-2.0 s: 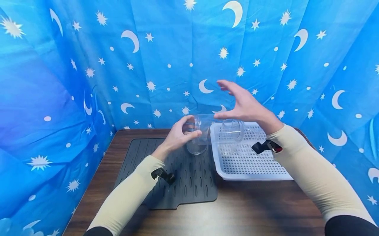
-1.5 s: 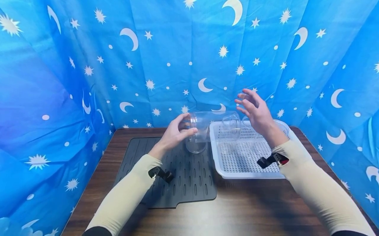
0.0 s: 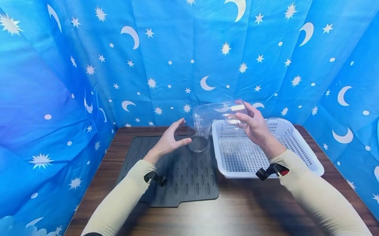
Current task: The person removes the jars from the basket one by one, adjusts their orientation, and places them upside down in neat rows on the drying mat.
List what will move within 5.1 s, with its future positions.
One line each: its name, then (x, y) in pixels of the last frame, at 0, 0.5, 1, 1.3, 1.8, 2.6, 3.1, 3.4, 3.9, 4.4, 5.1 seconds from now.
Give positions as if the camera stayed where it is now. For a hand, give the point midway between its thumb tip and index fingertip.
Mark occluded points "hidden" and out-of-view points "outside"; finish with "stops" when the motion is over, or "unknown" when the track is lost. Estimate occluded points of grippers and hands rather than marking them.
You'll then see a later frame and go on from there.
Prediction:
wide clear plastic jar: (219, 118) (213, 121) (209, 128) (207, 132) (204, 140) (200, 147) (198, 150) stops
left hand: (190, 128) (184, 142) (179, 150) (177, 154) (178, 155) unknown
right hand: (237, 108) (231, 110) (223, 114) (218, 119) (208, 129) (199, 137) (195, 140) (194, 140) (195, 142) (196, 144) (195, 141)

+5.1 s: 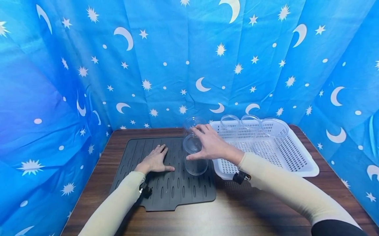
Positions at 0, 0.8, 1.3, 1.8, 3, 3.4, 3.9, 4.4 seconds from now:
right hand: (191, 142) (213, 117) (236, 106) (249, 107) (250, 125) (248, 132) (247, 132) (250, 127)

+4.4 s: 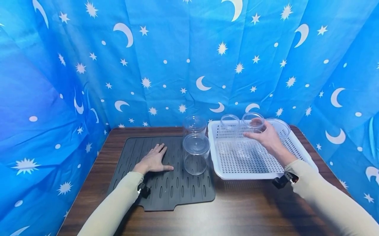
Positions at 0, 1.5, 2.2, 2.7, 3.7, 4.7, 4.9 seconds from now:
tall narrow clear plastic jar: (248, 134) (250, 118) (242, 115) (235, 113) (220, 118) (216, 120) (216, 121)
right hand: (250, 127) (243, 108) (232, 105) (225, 105) (208, 115) (204, 120) (204, 121)

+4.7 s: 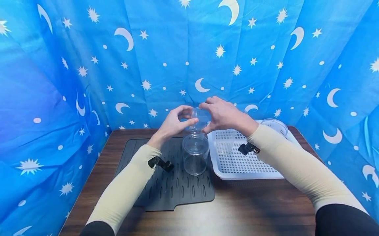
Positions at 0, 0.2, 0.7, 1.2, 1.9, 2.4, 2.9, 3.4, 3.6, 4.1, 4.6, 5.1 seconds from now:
tall narrow clear plastic jar: (214, 121) (214, 121) (214, 120) (215, 118) (213, 114) (213, 113) (214, 113) (217, 113) (217, 112) (213, 128) (211, 142) (207, 156)
left hand: (197, 114) (198, 115) (197, 114) (194, 113) (191, 110) (191, 110) (193, 111) (183, 111) (178, 115) (173, 134) (167, 147) (166, 150)
right hand: (203, 121) (203, 121) (202, 118) (224, 86) (244, 93) (239, 104) (238, 107) (242, 104) (242, 104) (236, 108) (225, 120) (212, 141)

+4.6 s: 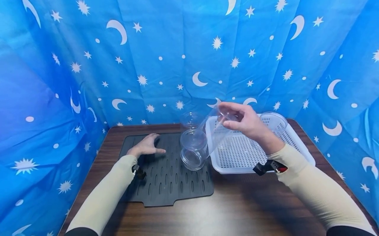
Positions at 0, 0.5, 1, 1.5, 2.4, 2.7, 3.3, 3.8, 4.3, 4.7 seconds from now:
tall narrow clear plastic jar: (209, 138) (205, 152) (200, 167) (198, 171) stops
right hand: (223, 115) (209, 137) (201, 153) (196, 158) (193, 162) (192, 163) (193, 160) (208, 138) (233, 119) (246, 115)

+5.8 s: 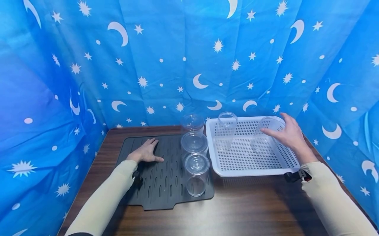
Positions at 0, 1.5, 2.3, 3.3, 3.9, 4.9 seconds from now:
wide clear plastic jar: (266, 135) (267, 135) hidden (263, 123) (260, 116) (237, 115)
right hand: (275, 120) (275, 130) unknown

